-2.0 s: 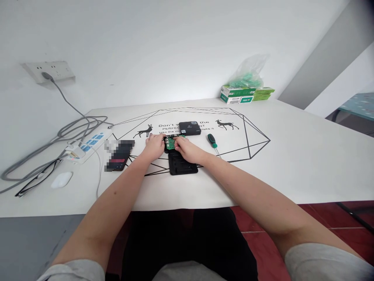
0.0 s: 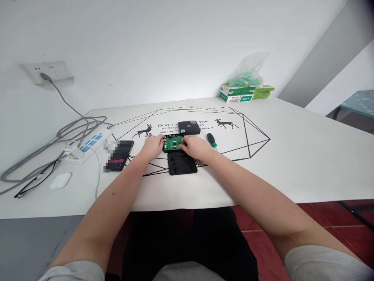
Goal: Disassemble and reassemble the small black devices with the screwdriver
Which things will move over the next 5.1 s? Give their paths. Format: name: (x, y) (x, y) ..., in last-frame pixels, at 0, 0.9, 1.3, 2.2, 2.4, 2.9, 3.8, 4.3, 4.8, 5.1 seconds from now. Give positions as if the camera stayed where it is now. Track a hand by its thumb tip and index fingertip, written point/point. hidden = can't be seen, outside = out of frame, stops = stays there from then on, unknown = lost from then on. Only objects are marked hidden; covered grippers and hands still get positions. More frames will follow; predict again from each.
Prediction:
green and black screwdriver: (213, 144) (213, 144) (213, 144) (213, 144) (213, 144) (213, 144) (193, 128) (189, 128) (182, 132) (175, 137)
silver metal plate: (199, 162) (199, 155) (189, 151) (181, 162) stops
left hand: (162, 140)/(165, 138) (159, 144)/(162, 142) (161, 145)/(164, 143) (153, 145)/(157, 146) (152, 144)/(157, 145) (158, 142)/(158, 145) (173, 147)/(175, 146) (176, 149)/(177, 147) (176, 156)/(177, 153) (176, 160)/(171, 159)
right hand: (179, 145)/(183, 146) (202, 164)/(200, 152) (191, 159)/(187, 151) (180, 170)/(178, 162) (180, 170)/(180, 163) (179, 151)/(181, 149) (194, 119)/(200, 114) (190, 121)/(196, 111) (184, 130)/(183, 113) (176, 137)/(171, 121)

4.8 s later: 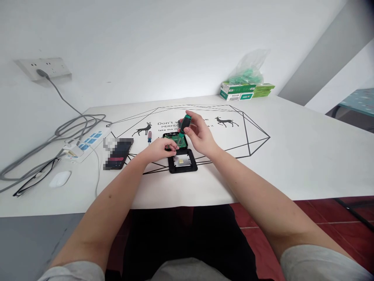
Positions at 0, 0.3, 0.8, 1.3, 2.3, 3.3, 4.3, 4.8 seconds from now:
green and black screwdriver: (183, 130) (176, 134) (176, 135) (177, 137) stops
left hand: (176, 154)/(176, 151) (176, 158)/(171, 157) (172, 154)/(175, 154) (153, 139)/(157, 138) (158, 141)/(162, 139) (157, 139)/(160, 139) (168, 135)/(168, 133) (170, 136)/(167, 133)
right hand: (184, 128)/(182, 111) (176, 135)/(171, 119) (177, 135)/(169, 121) (180, 132)/(176, 122) (181, 133)/(177, 124) (185, 130)/(178, 123) (183, 130)/(175, 124) (180, 131)/(180, 125)

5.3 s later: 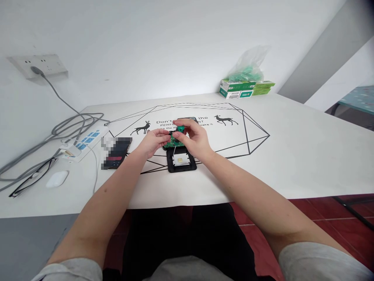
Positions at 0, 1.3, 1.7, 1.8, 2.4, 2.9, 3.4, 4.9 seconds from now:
green and black screwdriver: (178, 136) (186, 126) (186, 126) (186, 126) (180, 128) (182, 132) (176, 140) (175, 144)
left hand: (172, 137)/(169, 134) (171, 143)/(172, 140) (173, 144)/(172, 140) (173, 144)/(172, 140) (173, 143)/(171, 141) (162, 137)/(162, 138) (156, 140)/(159, 139) (157, 141)/(158, 139)
right hand: (173, 133)/(173, 125) (184, 125)/(192, 111) (184, 125)/(191, 111) (184, 126)/(190, 111) (182, 133)/(180, 116) (181, 132)/(182, 114) (175, 141)/(173, 124) (181, 136)/(170, 129)

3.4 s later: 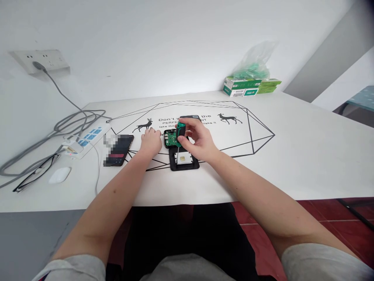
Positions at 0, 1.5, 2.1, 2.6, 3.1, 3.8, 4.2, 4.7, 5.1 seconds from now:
right hand: (179, 138)/(176, 122) (186, 134)/(175, 126) (185, 131)/(180, 127) (183, 134)/(177, 127) (185, 132)/(176, 125) (180, 138)/(176, 127) (186, 130)/(176, 125) (180, 136)/(184, 128) (184, 133)/(176, 129)

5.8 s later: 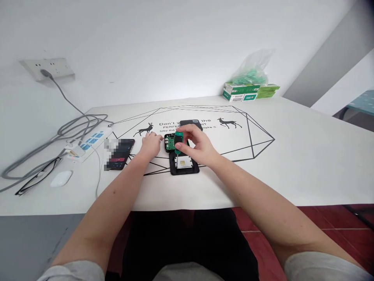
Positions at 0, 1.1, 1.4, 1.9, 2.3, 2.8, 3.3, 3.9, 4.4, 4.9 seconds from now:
green and black screwdriver: (178, 146) (175, 136) (169, 142) (183, 128) (194, 126) (193, 126) (191, 130) (190, 137) stops
left hand: (159, 141)/(162, 140) (158, 141)/(164, 142) (158, 141)/(163, 143) (158, 142)/(166, 139) (177, 152)/(179, 149) (179, 151)/(176, 152) (180, 154)/(177, 157) (188, 160)/(188, 163) (188, 159)/(190, 162) (188, 159)/(192, 163)
right hand: (175, 144)/(175, 132) (176, 140)/(175, 131) (171, 144)/(164, 141) (184, 131)/(189, 120) (197, 122)/(205, 111) (195, 124)/(204, 111) (190, 128)/(197, 114) (188, 135)/(187, 121) (188, 136)/(189, 124) (182, 140)/(187, 125)

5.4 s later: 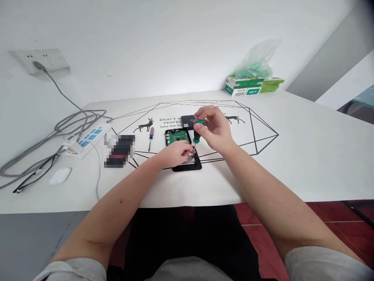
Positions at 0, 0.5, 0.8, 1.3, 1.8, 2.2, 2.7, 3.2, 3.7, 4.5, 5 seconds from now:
green and black screwdriver: (197, 136) (197, 135) (195, 136) (198, 136) (196, 135) (196, 134) (196, 135) (196, 135) (196, 136) (190, 131) (205, 137)
black plastic device cover: (187, 161) (187, 161) (187, 161) (187, 161) (187, 161) (187, 161) (187, 161) (187, 161) (187, 161) (187, 160) (171, 130)
left hand: (186, 152)/(193, 156) (166, 136)/(170, 135) (166, 137)/(168, 135) (166, 138)/(168, 135) (167, 138)/(168, 136) (166, 139)/(167, 136) (167, 138)/(169, 135) (169, 138)/(171, 136) (187, 155)/(188, 152) (189, 164)/(183, 160) (174, 127)/(172, 129)
right hand: (194, 126)/(198, 121) (201, 121)/(191, 119) (190, 128)/(191, 122) (198, 122)/(201, 120) (198, 123)/(193, 122) (199, 120)/(198, 120) (196, 125)/(190, 123) (192, 125)/(199, 122) (199, 123)/(191, 123) (184, 136)/(186, 118) (201, 142)/(201, 136)

